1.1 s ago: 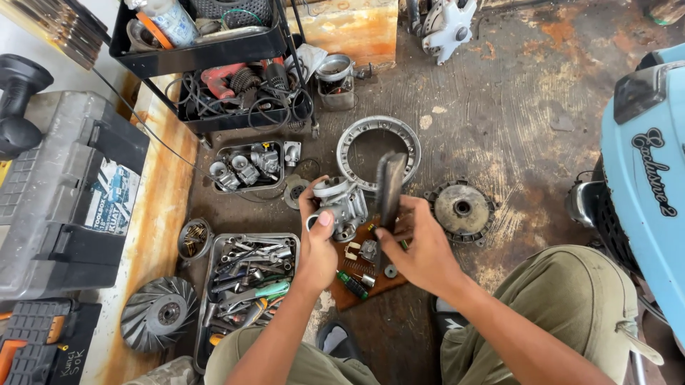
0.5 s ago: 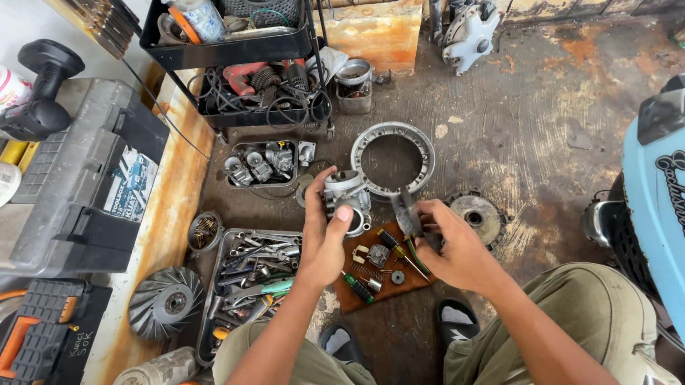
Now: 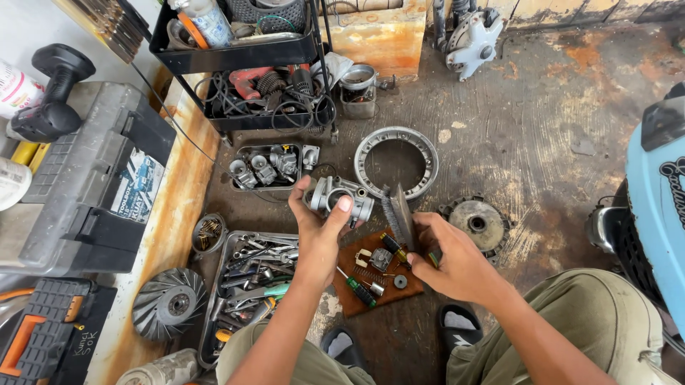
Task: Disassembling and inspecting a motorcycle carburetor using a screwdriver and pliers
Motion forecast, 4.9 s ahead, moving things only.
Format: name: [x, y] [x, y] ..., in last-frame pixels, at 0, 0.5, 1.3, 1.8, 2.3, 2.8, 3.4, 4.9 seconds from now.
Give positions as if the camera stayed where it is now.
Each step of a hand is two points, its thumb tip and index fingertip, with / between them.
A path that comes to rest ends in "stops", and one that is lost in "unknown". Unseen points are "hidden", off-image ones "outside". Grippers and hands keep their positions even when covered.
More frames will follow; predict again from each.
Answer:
wooden-handled wire brush: [401, 221] [390, 228] [398, 222] [410, 209] [407, 208] [409, 211] [407, 212] [397, 222]
left hand: [346, 200]/[310, 181] [341, 210]/[320, 190] [323, 206]/[308, 187] [302, 198]/[319, 183] [288, 190]/[337, 173] [316, 188]/[327, 194] [324, 194]/[325, 198] [307, 189]/[326, 188]
right hand: [415, 259]/[410, 223] [394, 276]/[397, 230] [408, 258]/[411, 223] [427, 235]/[423, 201] [421, 237]/[416, 202] [421, 237]/[419, 205] [410, 235]/[412, 215] [408, 241]/[407, 219]

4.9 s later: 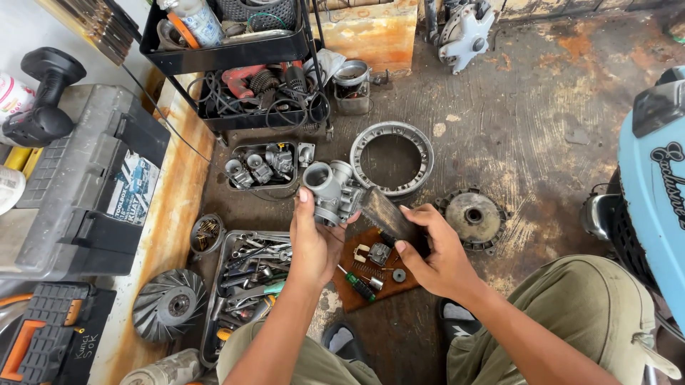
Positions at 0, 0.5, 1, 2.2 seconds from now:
wooden-handled wire brush: [391, 218] [396, 217] [399, 209] [409, 198]
left hand: [298, 188]/[319, 185] [300, 192]/[320, 180] [314, 198]/[320, 170] [327, 195]/[323, 168]
right hand: [402, 237]/[400, 215] [405, 236]/[408, 211] [412, 237]/[415, 200] [418, 234]/[425, 199]

